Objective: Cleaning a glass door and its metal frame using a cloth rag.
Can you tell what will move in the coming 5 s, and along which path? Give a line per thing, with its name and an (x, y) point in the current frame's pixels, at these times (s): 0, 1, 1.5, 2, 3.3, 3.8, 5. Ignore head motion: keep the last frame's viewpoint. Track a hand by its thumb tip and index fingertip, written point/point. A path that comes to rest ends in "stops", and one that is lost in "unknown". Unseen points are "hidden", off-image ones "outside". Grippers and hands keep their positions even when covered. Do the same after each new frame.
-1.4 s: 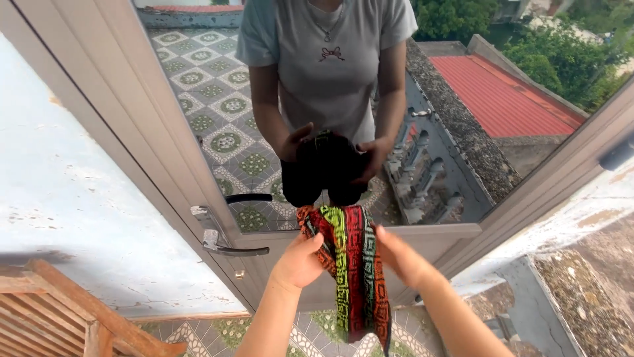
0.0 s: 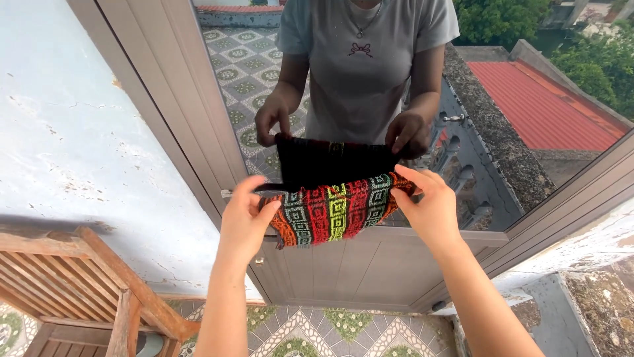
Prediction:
multicolored patterned cloth rag: (335, 210) (326, 182) (358, 141) outside hidden hidden hidden
left hand: (277, 205)/(264, 182) (327, 132)/(318, 114) (348, 175)/(353, 162) outside unknown
right hand: (392, 191)/(396, 168) (328, 131)/(328, 124) (348, 24)/(369, 3) outside unknown

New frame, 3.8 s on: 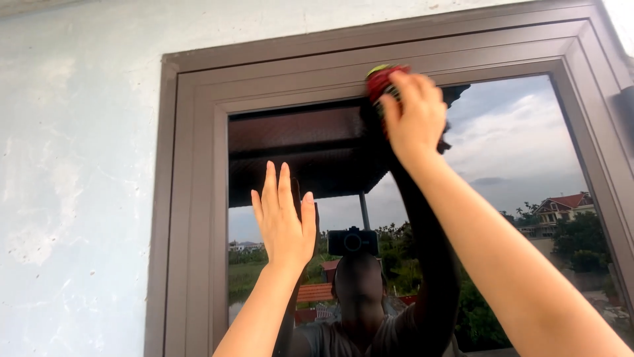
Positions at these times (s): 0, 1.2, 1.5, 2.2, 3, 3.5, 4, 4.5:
multicolored patterned cloth rag: (402, 104) (371, 104) (425, 105) (311, 90) (279, 77) (267, 71) (208, 82) (235, 81)
left hand: (309, 195)/(283, 164) (327, 155)/(309, 127) (323, 155)/(306, 128) (287, 144)/(256, 114) (225, 139)/(203, 113) (219, 153)/(200, 126) (181, 201)/(169, 175) (171, 203)/(151, 175)
right hand: (384, 98)/(393, 75) (350, 111)/(351, 89) (395, 94)/(403, 78) (276, 87)/(284, 65) (251, 71)/(259, 52) (227, 63)/(238, 43) (168, 81)/(179, 58) (190, 86)/(193, 60)

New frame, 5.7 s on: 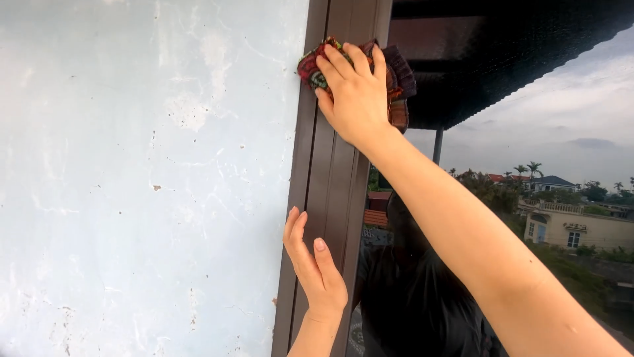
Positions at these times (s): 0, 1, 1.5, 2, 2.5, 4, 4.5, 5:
multicolored patterned cloth rag: (357, 83) (390, 183) (402, 28) (390, 163) (460, 38) (538, 174) (429, 181) outside
left hand: (316, 238)/(302, 212) (365, 176)/(353, 153) (376, 178)/(367, 152) (374, 187)/(345, 149) (391, 180)/(373, 151) (391, 185)/(375, 153) (404, 192)/(387, 157) (414, 187)/(394, 159)
right hand: (320, 90)/(322, 59) (362, 200)/(360, 162) (366, 33)/outside (354, 171)/(356, 128) (425, 33)/outside (500, 171)/(534, 136) (394, 194)/(403, 154) outside

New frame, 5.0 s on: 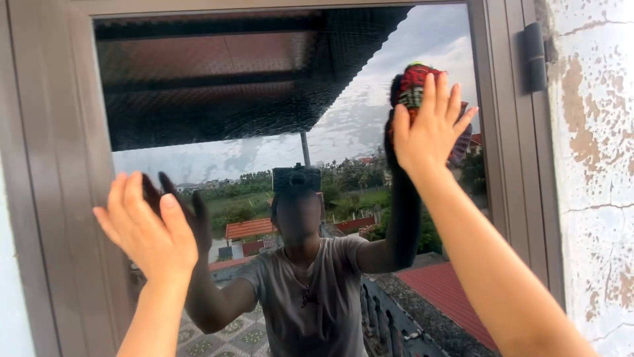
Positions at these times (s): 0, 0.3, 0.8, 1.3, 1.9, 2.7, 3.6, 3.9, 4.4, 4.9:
multicolored patterned cloth rag: (429, 111) (332, 123) (461, 42) (447, 7) (523, 99) (531, 71) outside outside outside outside
left hand: (171, 197)/(140, 173) (332, 137)/(306, 104) (377, 123)/(352, 92) (378, 127)/(354, 94) (443, 114)/(422, 79) (460, 108)/(442, 70) (484, 93)/(467, 49) (492, 92)/(476, 48) (476, 102)/(460, 53) (476, 93)/(460, 49)
right hand: (401, 108)/(430, 75) (311, 140)/(310, 93) (422, 35)/outside (411, 14)/outside (480, 96)/(510, 60) (493, 67)/(529, 14) outside outside outside outside

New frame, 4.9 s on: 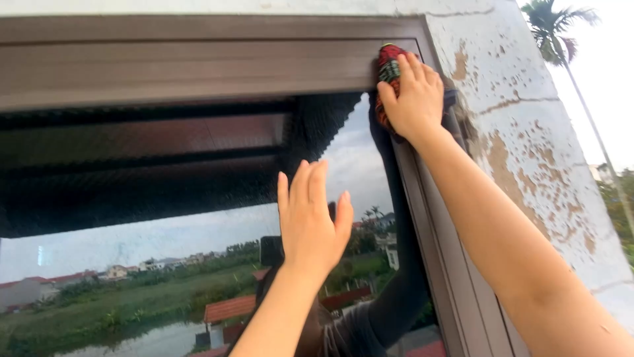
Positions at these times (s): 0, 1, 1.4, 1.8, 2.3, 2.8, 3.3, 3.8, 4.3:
multicolored patterned cloth rag: (408, 91) (432, 231) (449, 212) (483, 285) (462, 260) (448, 304) (423, 291) (385, 210) (348, 132)
left hand: (345, 196)/(323, 164) (406, 251)/(397, 222) (450, 275)/(435, 248) (470, 315)/(450, 288) (476, 347)/(453, 318) (506, 347)/(463, 302) (456, 289)/(425, 264) (414, 212)/(397, 177) (377, 132)/(365, 104)
right hand: (384, 85)/(404, 57) (411, 244)/(416, 204) (425, 219)/(430, 186) (448, 301)/(464, 259) (430, 275)/(441, 235) (432, 313)/(435, 272) (450, 224)/(443, 195) (417, 177)/(420, 142) (383, 182)/(385, 150)

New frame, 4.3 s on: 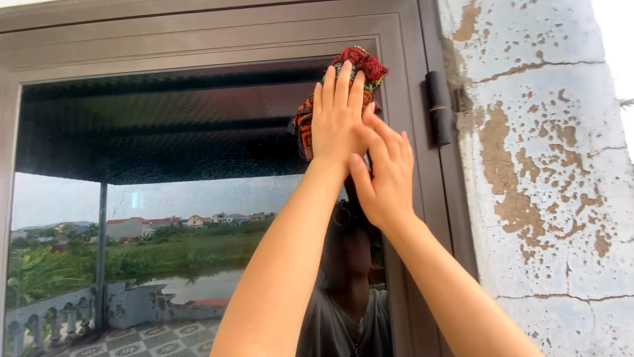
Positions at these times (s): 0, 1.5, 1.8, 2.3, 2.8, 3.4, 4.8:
multicolored patterned cloth rag: (339, 101) (342, 220) (335, 230) (339, 265) (243, 259) (236, 249) (35, 342)
left hand: (370, 103)/(357, 71) (376, 225)/(353, 195) (361, 244)/(346, 211) (369, 275)/(344, 243) (266, 259)/(240, 240) (268, 264)/(255, 233) (67, 335)/(40, 317)
right hand: (354, 158)/(360, 125) (420, 192)/(407, 174) (402, 196)/(397, 184) (382, 222)/(383, 197) (381, 224)/(380, 209) (269, 285)/(265, 258) (153, 317)/(155, 289)

